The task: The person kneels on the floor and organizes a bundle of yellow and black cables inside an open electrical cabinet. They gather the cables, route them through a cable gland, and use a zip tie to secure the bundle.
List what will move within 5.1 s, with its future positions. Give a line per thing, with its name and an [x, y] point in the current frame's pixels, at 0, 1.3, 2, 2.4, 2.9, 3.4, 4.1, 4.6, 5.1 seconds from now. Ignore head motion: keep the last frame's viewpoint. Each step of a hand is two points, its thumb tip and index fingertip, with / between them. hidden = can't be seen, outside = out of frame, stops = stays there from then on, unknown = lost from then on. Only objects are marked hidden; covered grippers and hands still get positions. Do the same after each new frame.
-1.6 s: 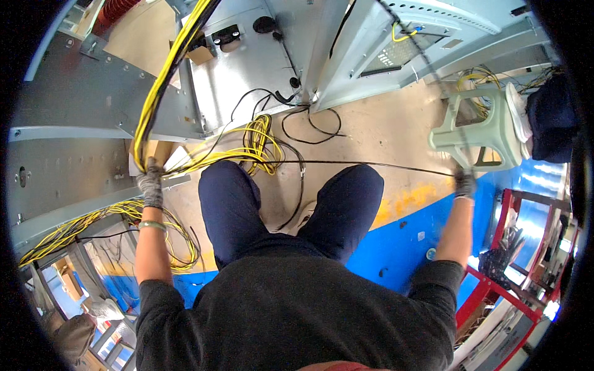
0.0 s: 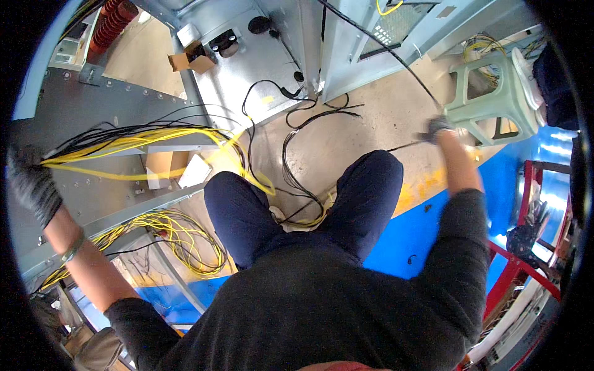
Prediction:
loose yellow and black cable bundle: [148, 139] [282, 115] stops
long black cable: [413, 74] [376, 51] [337, 143] [285, 152] [343, 111] [339, 133] stops
left hand: [26, 153]/[31, 153] outside [243, 125]/[263, 141] [148, 143]/[170, 164] [218, 62]/[204, 45] [251, 156]/[258, 137] unknown
right hand: [420, 135]/[436, 121] [501, 154]/[490, 152] [361, 135]/[368, 113] [323, 155]/[327, 147] [282, 167]/[282, 156] [351, 184]/[348, 179] unknown

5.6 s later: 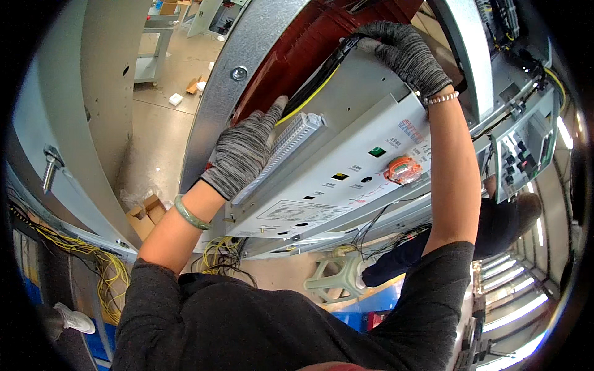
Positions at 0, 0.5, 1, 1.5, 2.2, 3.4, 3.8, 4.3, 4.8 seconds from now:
black wrapped wire harness: [343, 48] [347, 46] [332, 52] [296, 35] [328, 47] [333, 58] [345, 54] [339, 47] [352, 53]
left hand: [273, 131]/[278, 100] [331, 72]/[325, 57] [359, 52]/[351, 41] [348, 45]/[344, 36] [360, 59]/[361, 46] [342, 70]/[340, 57] [349, 72]/[340, 61] [345, 73]/[333, 57] [353, 72]/[336, 65]
right hand: [365, 45]/[360, 38] [385, 46]/[377, 47] [398, 63]/[392, 60] [426, 111]/[427, 101] [430, 119]/[427, 111] [374, 53]/[373, 47] [374, 51]/[375, 46] [373, 49]/[373, 45] [377, 52]/[379, 47]

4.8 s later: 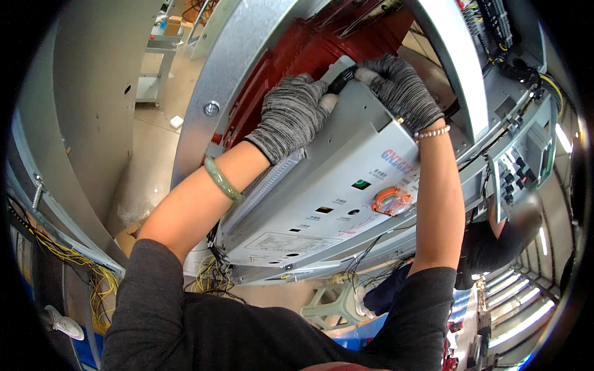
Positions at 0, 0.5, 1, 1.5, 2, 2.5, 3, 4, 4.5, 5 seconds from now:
black wrapped wire harness: [343, 77] [343, 75] [339, 69] [336, 69] [341, 71] [341, 71] [343, 71] [342, 68] [346, 70] [339, 60]
left hand: [336, 98]/[320, 91] [334, 95]/[323, 91] [326, 83]/[311, 91] [320, 92]/[309, 90] [321, 109]/[303, 97] [306, 121]/[292, 101] [303, 125]/[291, 105] [319, 110]/[295, 100] [315, 116]/[292, 106] [309, 115]/[288, 101]
right hand: [360, 75]/[363, 70] [359, 76]/[360, 68] [360, 73]/[356, 66] [360, 72]/[357, 68] [361, 74]/[356, 68] [361, 75]/[360, 67] [363, 75]/[361, 68] [364, 79]/[362, 72] [271, 301]/[260, 268] [247, 293]/[233, 260]

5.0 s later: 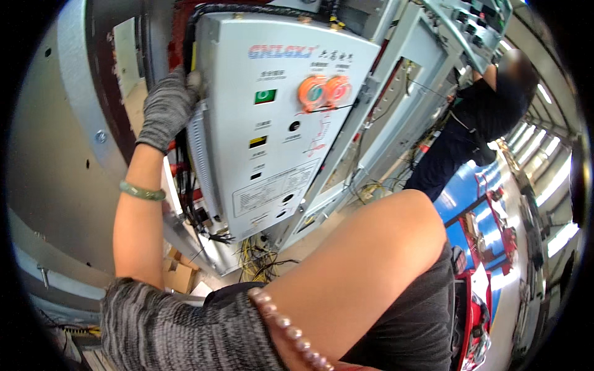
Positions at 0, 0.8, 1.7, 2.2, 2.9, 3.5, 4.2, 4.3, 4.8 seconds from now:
black wrapped wire harness: [197, 13] [197, 14] [198, 15] [201, 14] [205, 14] hidden hidden hidden [176, 154]
left hand: [202, 74]/[183, 76] [193, 72]/[179, 72] [200, 74]/[185, 77] [199, 78]/[182, 77] [201, 77]/[182, 74] [158, 88]/[151, 79] [143, 55]/[139, 60] [135, 55]/[134, 61] [162, 79]/[161, 82]
right hand: [199, 265]/[177, 241] [207, 260]/[183, 234] [212, 272]/[195, 248] [222, 297]/[218, 275] [331, 309]/[332, 311] [343, 345]/[340, 349] [336, 368]/[333, 369] [346, 361]/[342, 362] [330, 361]/[331, 357]

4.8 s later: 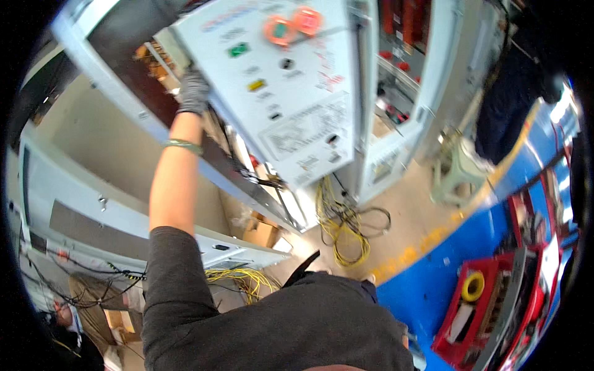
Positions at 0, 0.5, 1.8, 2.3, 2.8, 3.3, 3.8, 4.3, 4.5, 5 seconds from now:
long black cable: [374, 215] [374, 215] [374, 215] [374, 215] [374, 215] [374, 215] [384, 230] [390, 239] [395, 239] [454, 229]
black wrapped wire harness: [218, 125] [196, 34] hidden hidden hidden hidden hidden hidden hidden hidden
left hand: [187, 76]/[190, 78] [209, 62]/[204, 68] [379, 268]/[380, 262] [375, 237]/[377, 234] [358, 257]/[354, 257] [371, 243]/[370, 243] [369, 250]/[366, 248] [371, 250]/[368, 249] [387, 242]/[379, 232] [411, 237]/[409, 236]
right hand: [391, 329]/[393, 325] [390, 299]/[393, 298] [445, 348]/[443, 349] [462, 338]/[461, 338] [430, 335]/[429, 335] [427, 248]/[426, 251] [385, 226]/[385, 225] [391, 236]/[391, 235] [404, 237]/[401, 236] [507, 182]/[508, 188]

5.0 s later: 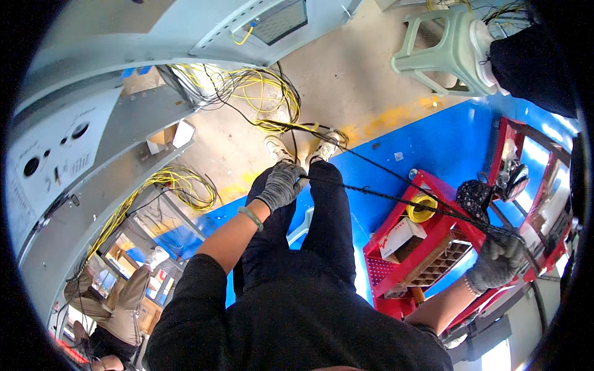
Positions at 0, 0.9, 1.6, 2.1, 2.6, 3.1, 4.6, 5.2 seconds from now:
long black cable: [390, 198] [388, 216] [396, 231] [375, 224] [400, 232] [410, 240] [342, 346] [372, 327]
orange-handled wire strippers: [413, 344] [413, 344] [413, 344] [413, 344] [417, 339] [407, 342] outside [389, 370]
left hand: [305, 181]/[303, 174] [340, 338]/[362, 317] [305, 341]/[307, 332] [377, 290]/[379, 283] [399, 301]/[399, 294] [420, 322]/[424, 304] outside outside
right hand: [517, 245]/[509, 253] outside/[381, 369] [444, 323]/[442, 316] [413, 348]/[416, 344] [419, 337]/[416, 341] [409, 343]/[411, 342] outside/[379, 365] outside/[377, 361]

